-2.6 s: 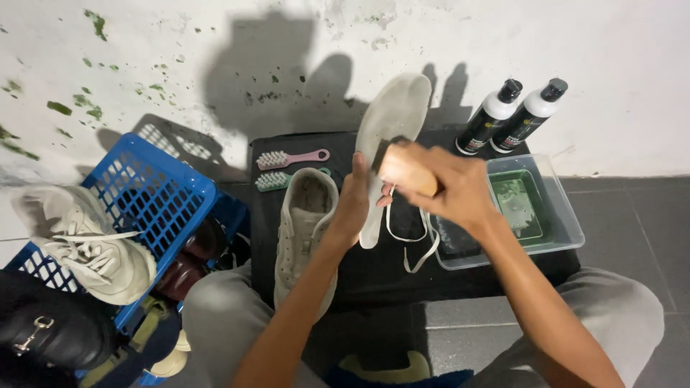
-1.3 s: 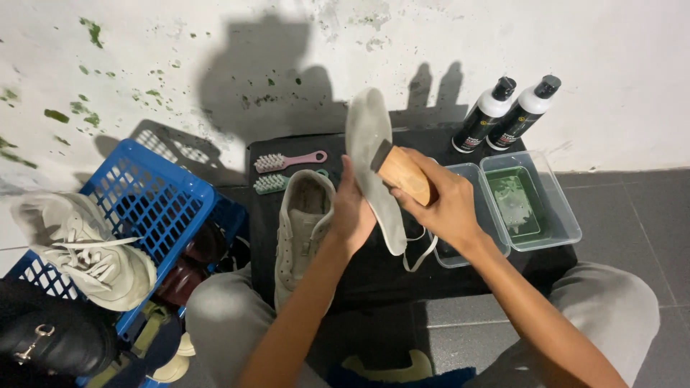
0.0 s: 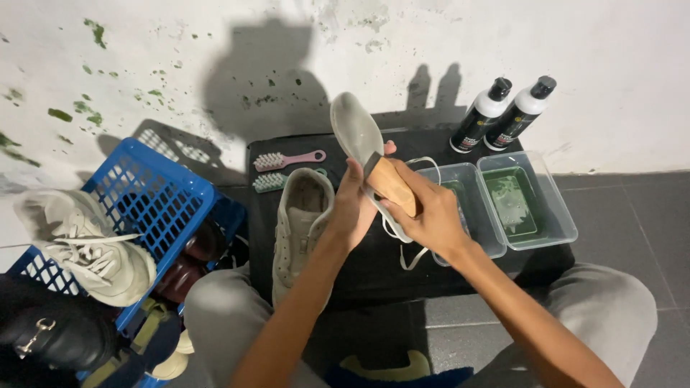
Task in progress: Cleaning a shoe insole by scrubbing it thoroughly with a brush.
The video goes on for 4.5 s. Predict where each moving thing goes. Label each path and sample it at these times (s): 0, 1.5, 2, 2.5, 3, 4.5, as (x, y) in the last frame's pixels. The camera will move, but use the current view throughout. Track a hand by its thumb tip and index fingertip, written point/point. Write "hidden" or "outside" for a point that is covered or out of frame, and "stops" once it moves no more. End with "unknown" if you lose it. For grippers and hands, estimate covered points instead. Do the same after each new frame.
gray shoe insole: (364, 156) (363, 157) (362, 154) (351, 164) (343, 165) (365, 156)
wooden scrub brush: (391, 184) (394, 186) (398, 187) (384, 196) (372, 203) (388, 183)
left hand: (345, 156)/(388, 145) (344, 153)/(384, 138) (333, 166)/(384, 138) (314, 157)/(377, 137) (303, 145)/(363, 141) (331, 143)/(390, 141)
right hand: (381, 203)/(391, 164) (385, 206)/(395, 174) (388, 205)/(399, 167) (375, 213)/(385, 170) (363, 220)/(373, 180) (379, 199)/(393, 158)

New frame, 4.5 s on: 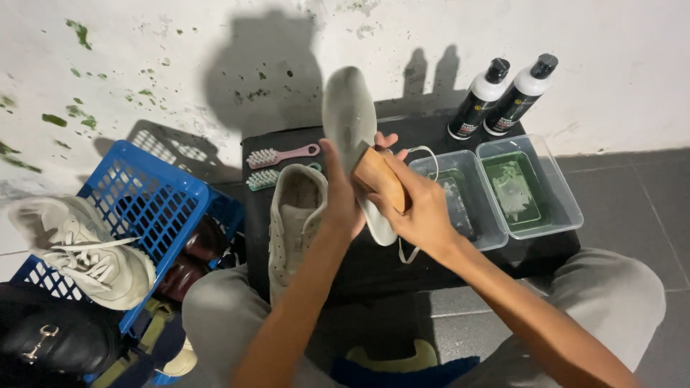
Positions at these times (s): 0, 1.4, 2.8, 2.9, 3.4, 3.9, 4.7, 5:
gray shoe insole: (354, 151) (282, 139) (334, 152) (328, 150) (255, 129) (341, 167) (370, 174) (366, 172)
wooden scrub brush: (378, 179) (385, 188) (382, 188) (379, 189) (375, 213) (397, 180) (411, 166) (400, 181)
left hand: (318, 138)/(380, 134) (229, 134)/(278, 106) (290, 139)/(350, 131) (283, 140)/(342, 128) (193, 126)/(236, 89) (297, 140)/(357, 128) (342, 161)/(387, 162) (344, 160)/(388, 174)
right hand: (370, 195)/(382, 152) (373, 204)/(386, 163) (374, 207)/(386, 162) (370, 208)/(382, 163) (367, 231)/(375, 193) (385, 200)/(399, 154) (405, 179)/(412, 144) (392, 199)/(401, 164)

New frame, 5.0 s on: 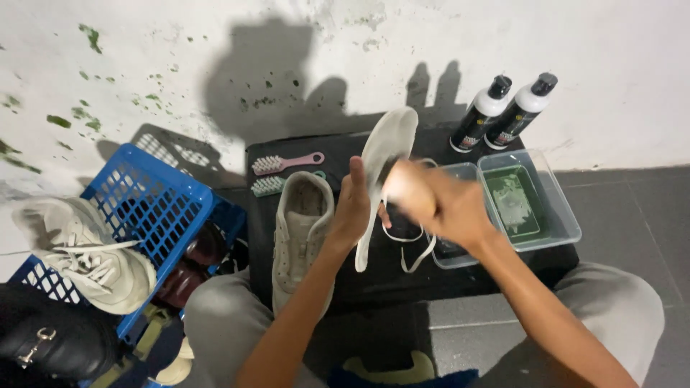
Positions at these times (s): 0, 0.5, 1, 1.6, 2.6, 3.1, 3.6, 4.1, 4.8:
wooden scrub brush: (408, 188) (411, 174) (403, 181) (413, 171) (420, 166) (394, 197) (413, 171) (402, 188) (423, 165)
left hand: (353, 166)/(395, 180) (351, 162)/(395, 181) (347, 167)/(391, 184) (356, 166)/(396, 181) (361, 156)/(396, 195) (349, 165)/(379, 192) (362, 159)/(381, 189) (352, 163)/(365, 194) (368, 158)/(369, 180)
right hand: (400, 205)/(408, 171) (405, 192)/(415, 153) (399, 198)/(404, 159) (409, 187)/(419, 152) (414, 184)/(424, 147) (392, 213)/(392, 181) (411, 190)/(418, 151) (401, 202)/(401, 172) (418, 181)/(430, 145)

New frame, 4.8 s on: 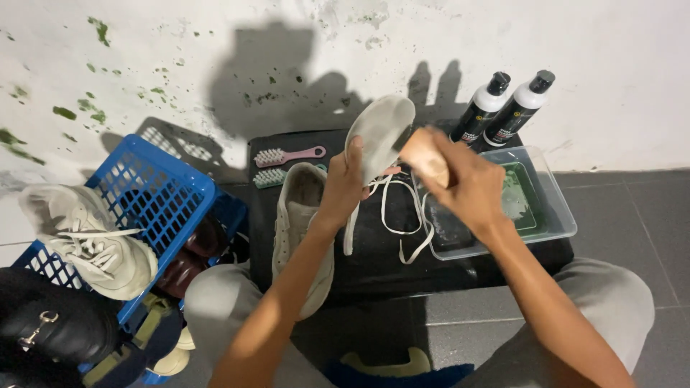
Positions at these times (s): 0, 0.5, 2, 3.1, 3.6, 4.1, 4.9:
gray shoe insole: (372, 160) (370, 161) (371, 168) (390, 172) (390, 172) (385, 170) (382, 165)
wooden scrub brush: (423, 156) (403, 180) (455, 138) (461, 132) (429, 159) (482, 124) (469, 140)
left hand: (368, 148)/(369, 171) (359, 142)/(370, 174) (361, 151)/(367, 180) (371, 163)/(389, 192) (382, 158)/(405, 170) (374, 154)/(396, 168) (363, 171)/(399, 172)
right hand: (417, 171)/(429, 136) (402, 194)/(405, 163) (439, 150)/(464, 106) (447, 145)/(470, 106) (418, 172)/(429, 137) (465, 133)/(494, 95) (448, 153)/(477, 112)

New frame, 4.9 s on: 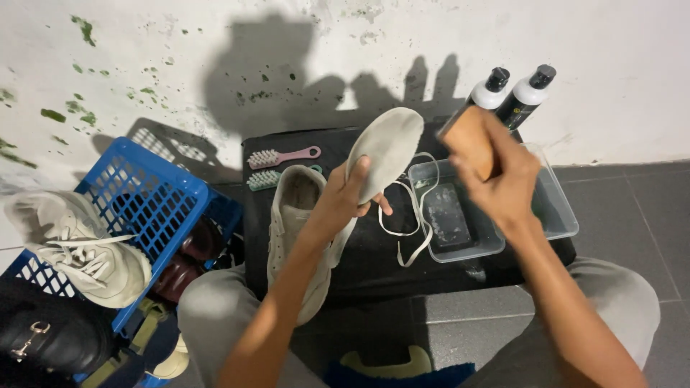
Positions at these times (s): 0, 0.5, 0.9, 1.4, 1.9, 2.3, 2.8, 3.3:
gray shoe insole: (377, 169) (391, 172) (395, 183) (390, 176) (378, 169) (389, 179) (397, 181) (389, 181)
wooden scrub brush: (468, 141) (504, 122) (430, 155) (424, 165) (438, 158) (462, 132) (440, 145) (426, 156)
left hand: (358, 177)/(395, 176) (380, 159)/(400, 167) (387, 168)/(403, 191) (383, 156)/(400, 185) (366, 158)/(389, 182) (377, 163)/(395, 190) (386, 176)/(399, 175) (380, 173)/(396, 175)
right hand: (446, 155)/(476, 112) (486, 131)/(514, 90) (421, 171)/(432, 131) (415, 180)/(425, 141) (428, 175)/(444, 137) (444, 143)/(470, 103) (426, 158)/(448, 122) (414, 175)/(429, 135)

